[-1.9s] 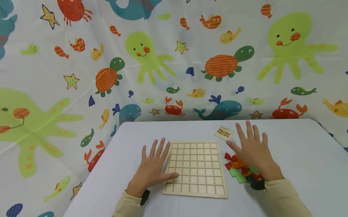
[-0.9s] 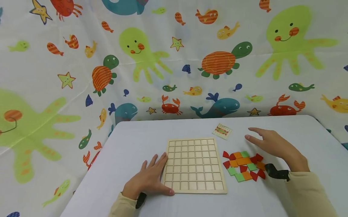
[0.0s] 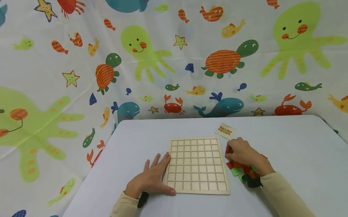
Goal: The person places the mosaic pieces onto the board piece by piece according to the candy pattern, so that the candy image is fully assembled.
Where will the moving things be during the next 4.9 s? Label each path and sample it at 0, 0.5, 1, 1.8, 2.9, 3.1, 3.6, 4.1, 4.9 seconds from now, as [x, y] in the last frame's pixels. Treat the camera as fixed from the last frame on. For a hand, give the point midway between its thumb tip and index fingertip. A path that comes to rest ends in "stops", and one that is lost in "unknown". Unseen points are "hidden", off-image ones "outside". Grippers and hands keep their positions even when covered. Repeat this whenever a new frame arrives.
red quarter-circle mosaic tile: [227, 156] [225, 150] [196, 141] [173, 152] [174, 157] stops
right hand: [224, 156] [222, 149] [193, 139] [170, 152] [172, 155] [178, 153] [206, 145] [233, 149] [240, 158]

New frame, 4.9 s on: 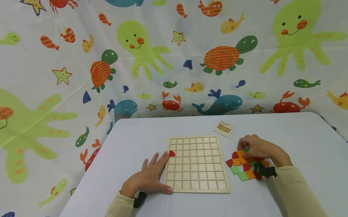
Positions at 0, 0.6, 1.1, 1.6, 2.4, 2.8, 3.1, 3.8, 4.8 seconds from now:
orange square mosaic tile: [240, 153] [240, 154] [234, 149] [224, 148] [200, 152] [189, 152] [181, 152] [172, 160] [170, 162]
right hand: [239, 154] [238, 154] [230, 148] [221, 148] [198, 152] [188, 152] [180, 152] [171, 160] [170, 162]

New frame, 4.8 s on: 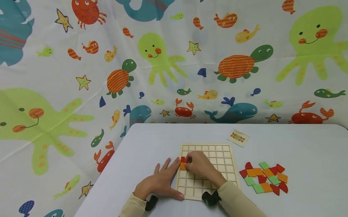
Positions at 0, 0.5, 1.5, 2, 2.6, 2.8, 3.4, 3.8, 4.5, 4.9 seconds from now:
red quarter-circle mosaic tile: [243, 174] [243, 174] [244, 173] [243, 173] [240, 169] [237, 166] [215, 158] [199, 157] [184, 164] [182, 170]
right hand: [183, 166] [191, 162] [240, 173] [239, 173] [238, 169] [236, 167] [213, 158] [197, 156] [184, 163] [182, 169]

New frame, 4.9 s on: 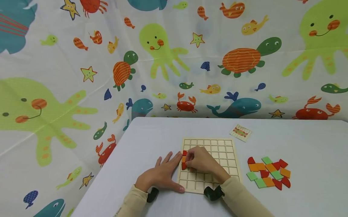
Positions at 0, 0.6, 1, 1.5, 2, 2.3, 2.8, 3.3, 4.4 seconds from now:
red quarter-circle mosaic tile: [251, 160] [251, 160] [251, 160] [251, 160] [251, 160] [251, 160] [251, 160] [252, 160] [206, 145]
right hand: [184, 165] [184, 166] [185, 165] [205, 153] [240, 145] [252, 150] [258, 158] [248, 161] [205, 144]

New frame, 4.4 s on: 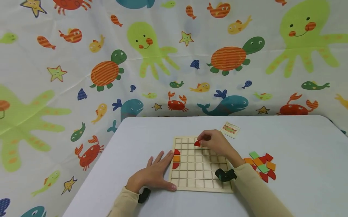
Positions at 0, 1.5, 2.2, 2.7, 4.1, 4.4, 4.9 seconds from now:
red quarter-circle mosaic tile: [197, 143] [184, 152] stops
red quarter-circle mosaic tile: [265, 177] [265, 177] [265, 177] hidden [264, 177] [259, 174] [234, 169]
right hand: [196, 143] [182, 151] [184, 149] [215, 153] [262, 180] [257, 176] [232, 171]

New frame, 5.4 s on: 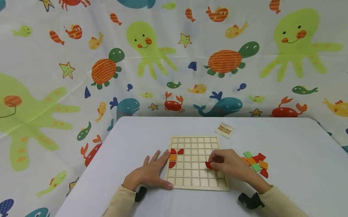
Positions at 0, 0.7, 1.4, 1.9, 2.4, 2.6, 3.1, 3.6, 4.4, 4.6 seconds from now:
red quarter-circle mosaic tile: [209, 165] [205, 164] [227, 169] [224, 172] stops
light green square mosaic tile: [248, 155] [248, 155] [248, 155] [248, 155] [248, 155] [248, 155] [247, 155] [247, 154] [218, 152] [210, 152]
right hand: [207, 166] [203, 164] [225, 169] [222, 170] [244, 153] [245, 155] [245, 156] [245, 153] [216, 151] [208, 151]

